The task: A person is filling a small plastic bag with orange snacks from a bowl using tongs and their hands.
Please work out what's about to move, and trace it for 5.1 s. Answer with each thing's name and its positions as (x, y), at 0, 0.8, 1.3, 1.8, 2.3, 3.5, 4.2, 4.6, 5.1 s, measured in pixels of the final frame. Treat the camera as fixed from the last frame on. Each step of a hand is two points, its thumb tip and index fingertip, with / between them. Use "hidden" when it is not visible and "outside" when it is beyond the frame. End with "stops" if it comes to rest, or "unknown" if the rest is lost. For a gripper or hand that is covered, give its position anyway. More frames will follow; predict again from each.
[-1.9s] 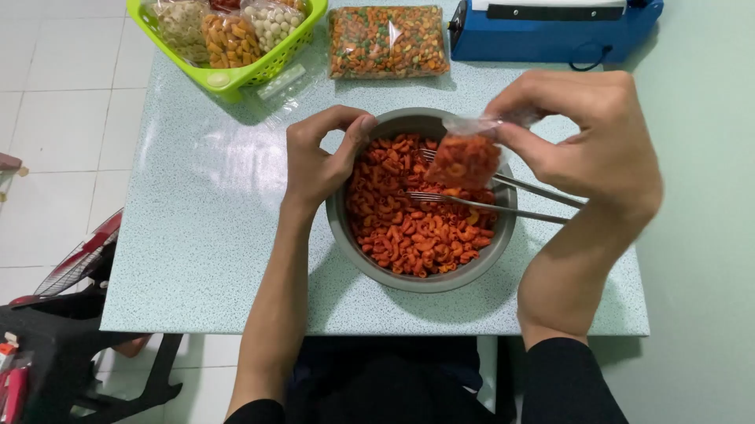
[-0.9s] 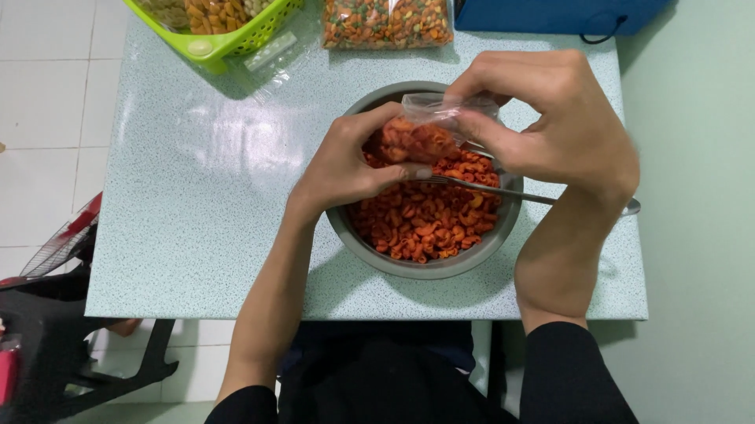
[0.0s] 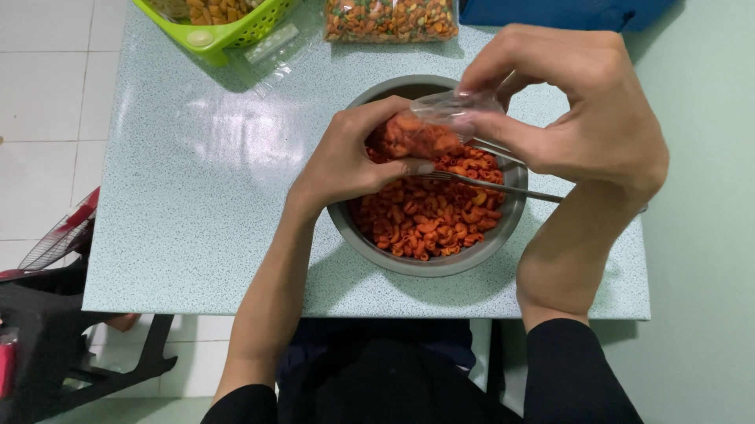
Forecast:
small clear plastic bag of orange snacks: (425, 128) (429, 121) (432, 123) (423, 113) (371, 69) (409, 113) (395, 88) (390, 77) (391, 85)
metal tongs: (517, 177) (517, 177) (517, 177) (517, 177) (523, 168) (625, 139) (626, 117) (496, 164) (560, 141)
left hand: (433, 170)/(432, 118) (433, 160)/(432, 110) (432, 161)/(431, 114) (429, 151)/(427, 99) (401, 119)/(380, 81) (414, 151)/(418, 105) (411, 133)/(399, 94) (406, 123)/(394, 83) (406, 129)/(394, 88)
right hand: (448, 117)/(466, 94) (491, 105)/(496, 56) (486, 103)/(483, 78) (528, 107)/(538, 66) (507, 189)/(510, 144) (631, 162)/(620, 119) (655, 151)/(641, 102) (487, 183)/(479, 141) (578, 177)/(569, 122)

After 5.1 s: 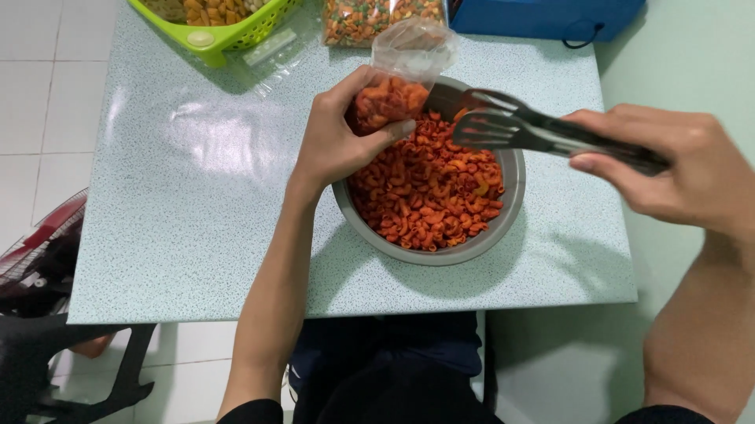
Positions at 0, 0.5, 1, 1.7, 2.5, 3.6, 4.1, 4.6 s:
small clear plastic bag of orange snacks: (399, 85) (406, 108) (404, 109) (382, 87) (415, 115) (415, 108) (430, 139) (430, 115)
metal tongs: (557, 135) (569, 56) (542, 63) (500, 139) (507, 167) stops
left hand: (414, 126)/(401, 88) (415, 149)/(408, 111) (418, 150)/(414, 102) (408, 145)/(395, 87) (425, 157)/(416, 66) (425, 146)/(412, 78) (434, 172)/(437, 120) (425, 156)/(422, 102)
right hand: (574, 168)/(563, 118) (582, 89)/(567, 26) (549, 93)/(549, 40) (522, 166)/(504, 125) (429, 76)/(440, 82) (407, 97)/(420, 84) (459, 119)/(458, 112) (472, 126)/(483, 113)

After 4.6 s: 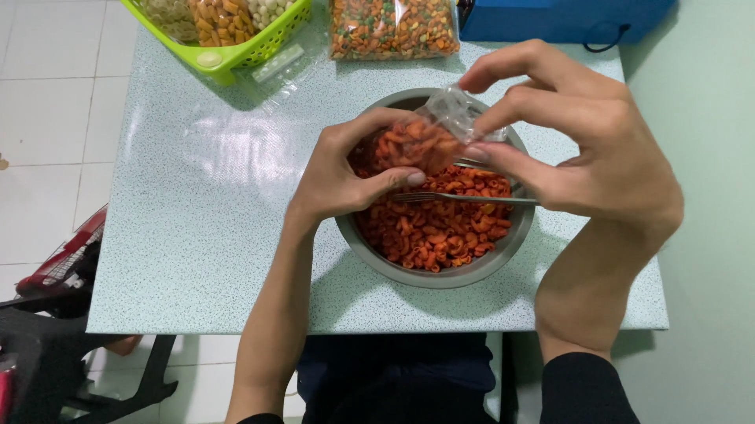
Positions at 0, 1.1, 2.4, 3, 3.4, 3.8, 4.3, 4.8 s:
small clear plastic bag of orange snacks: (425, 138) (421, 130) (397, 93) (412, 113) (378, 95) (381, 89) stops
metal tongs: (510, 188) (510, 188) (499, 173) (615, 57) (638, 68) (508, 141) (497, 149) (513, 146)
left hand: (422, 178)/(418, 122) (414, 175)/(409, 116) (401, 137)/(382, 90) (407, 156)/(401, 106) (380, 143)/(376, 96) (390, 131)/(373, 84) stops
right hand: (466, 150)/(478, 137) (546, 84)/(542, 81) (522, 188)/(505, 164) (642, 84)/(628, 68) (668, 108)/(669, 67) (498, 160)/(503, 115) (488, 166)/(484, 127) (512, 158)/(503, 128)

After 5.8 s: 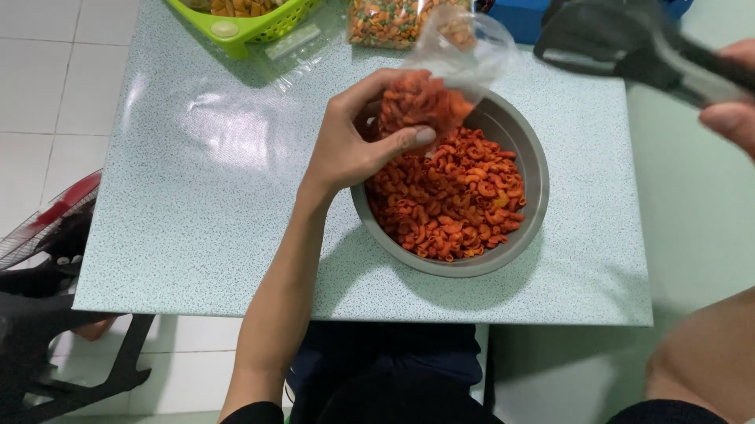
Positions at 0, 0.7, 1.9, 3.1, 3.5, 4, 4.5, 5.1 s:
small clear plastic bag of orange snacks: (434, 90) (430, 88) (422, 85) (525, 97) (511, 130) (485, 118) (487, 152) (490, 171)
metal tongs: hidden (546, 163) (650, 67) (522, 222) stops
gray bowl of orange snacks: (449, 180) (449, 180) (449, 180) (446, 182) (447, 238) stops
left hand: (430, 135)/(426, 85) (428, 127)/(421, 78) (415, 130)/(412, 85) (373, 142)/(387, 123) (414, 201)/(401, 102) (492, 178)/(502, 118) (477, 197)/(492, 146) (469, 206)/(492, 157)

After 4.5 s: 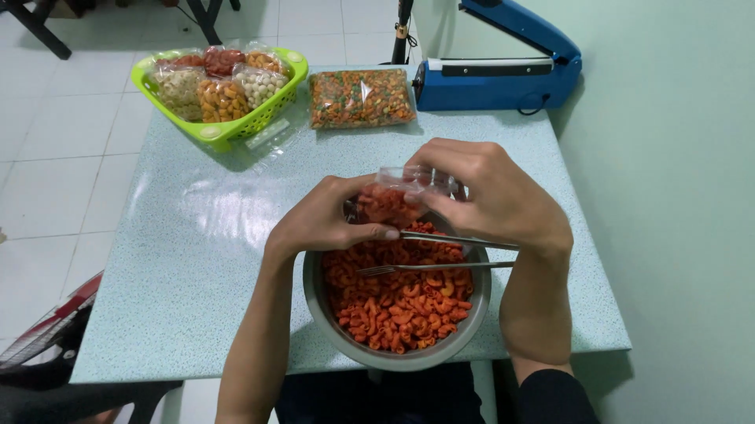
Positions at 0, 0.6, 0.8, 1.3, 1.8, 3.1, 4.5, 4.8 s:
small clear plastic bag of orange snacks: (396, 198) (395, 212) (392, 212) (384, 186) (378, 210) (383, 171) (390, 210) (387, 206)
metal tongs: (462, 254) (462, 254) (462, 254) (462, 254) (462, 254) (479, 232) (549, 173) (527, 171)
left hand: (398, 236)/(408, 194) (395, 244)/(409, 202) (393, 242)/(407, 203) (384, 225)/(390, 187) (384, 228)/(395, 190) (385, 203)/(385, 164) (385, 244)/(400, 202) (387, 243)/(397, 205)
right hand: (412, 191)/(415, 184) (393, 193)/(402, 156) (389, 198)/(390, 155) (419, 194)/(429, 145) (402, 221)/(388, 176) (463, 253)/(462, 212) (571, 197)/(562, 150) (548, 198)/(540, 150)

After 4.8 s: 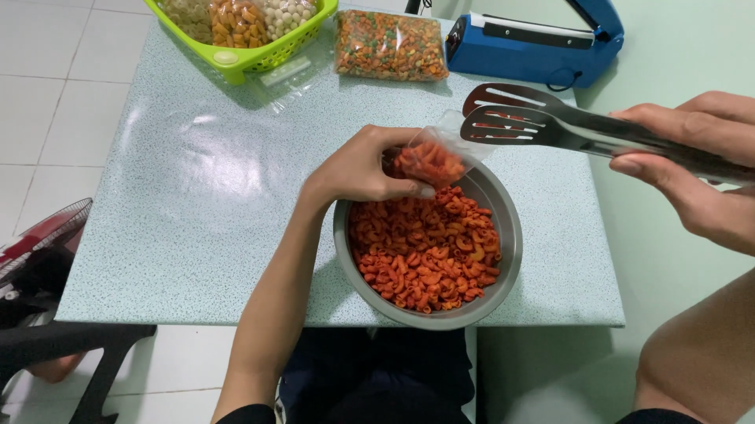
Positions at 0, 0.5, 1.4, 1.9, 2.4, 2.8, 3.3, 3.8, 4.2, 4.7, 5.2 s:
small clear plastic bag of orange snacks: (436, 158) (436, 171) (419, 177) (419, 187) (419, 175) (424, 174) (419, 180) (421, 179) (421, 170) (441, 146) (423, 144)
metal tongs: (602, 134) (571, 157) (554, 156) (531, 146) (520, 220) (498, 230) stops
left hand: (433, 197)/(445, 159) (443, 198)/(450, 182) (441, 165)/(440, 157) (447, 171)/(452, 146) (428, 131)/(456, 131) (443, 128)/(469, 129) (435, 130)/(453, 154) (440, 142)/(458, 136) (449, 170)/(457, 113) (432, 193)/(435, 127) (425, 177)/(436, 120)
right hand: (617, 165)/(616, 113) (583, 180)/(580, 134) (567, 182)/(565, 138) (547, 176)/(544, 125) (517, 239)/(509, 202) (478, 237)/(489, 174) (443, 157)/(432, 157) (448, 152)/(441, 150) (460, 134)/(455, 135) (472, 148)/(524, 85) (437, 136)/(443, 125)

